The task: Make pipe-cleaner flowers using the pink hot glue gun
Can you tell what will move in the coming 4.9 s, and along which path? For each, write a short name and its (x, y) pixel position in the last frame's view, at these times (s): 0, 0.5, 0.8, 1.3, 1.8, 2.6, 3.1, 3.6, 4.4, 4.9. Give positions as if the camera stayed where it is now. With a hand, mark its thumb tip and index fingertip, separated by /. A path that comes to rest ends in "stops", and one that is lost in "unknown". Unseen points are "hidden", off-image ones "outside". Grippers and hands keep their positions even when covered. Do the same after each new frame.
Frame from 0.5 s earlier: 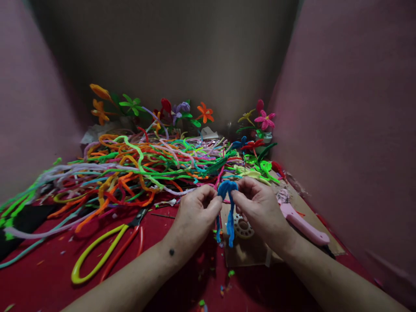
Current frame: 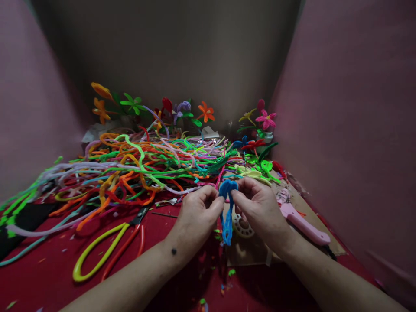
blue pipe-cleaner flower: (228, 192) (227, 194) (227, 194) (227, 194) (225, 192) (225, 195) (224, 198) (224, 205) stops
left hand: (224, 198)/(221, 208) (225, 199)/(224, 208) (227, 199)/(225, 210) (230, 198)/(228, 208) (227, 192)/(225, 202) (227, 197)/(221, 197) (220, 192)/(223, 183) (219, 200)/(228, 196) (217, 196)/(225, 195) (215, 196)/(224, 196)
right hand: (232, 191)/(234, 196) (230, 191)/(232, 196) (230, 191)/(231, 195) (230, 191)/(232, 195) (225, 199)/(219, 201) (222, 202)/(220, 208) (222, 206)/(225, 214) (228, 216)/(230, 225) (225, 209)/(230, 218) (227, 209)/(229, 212)

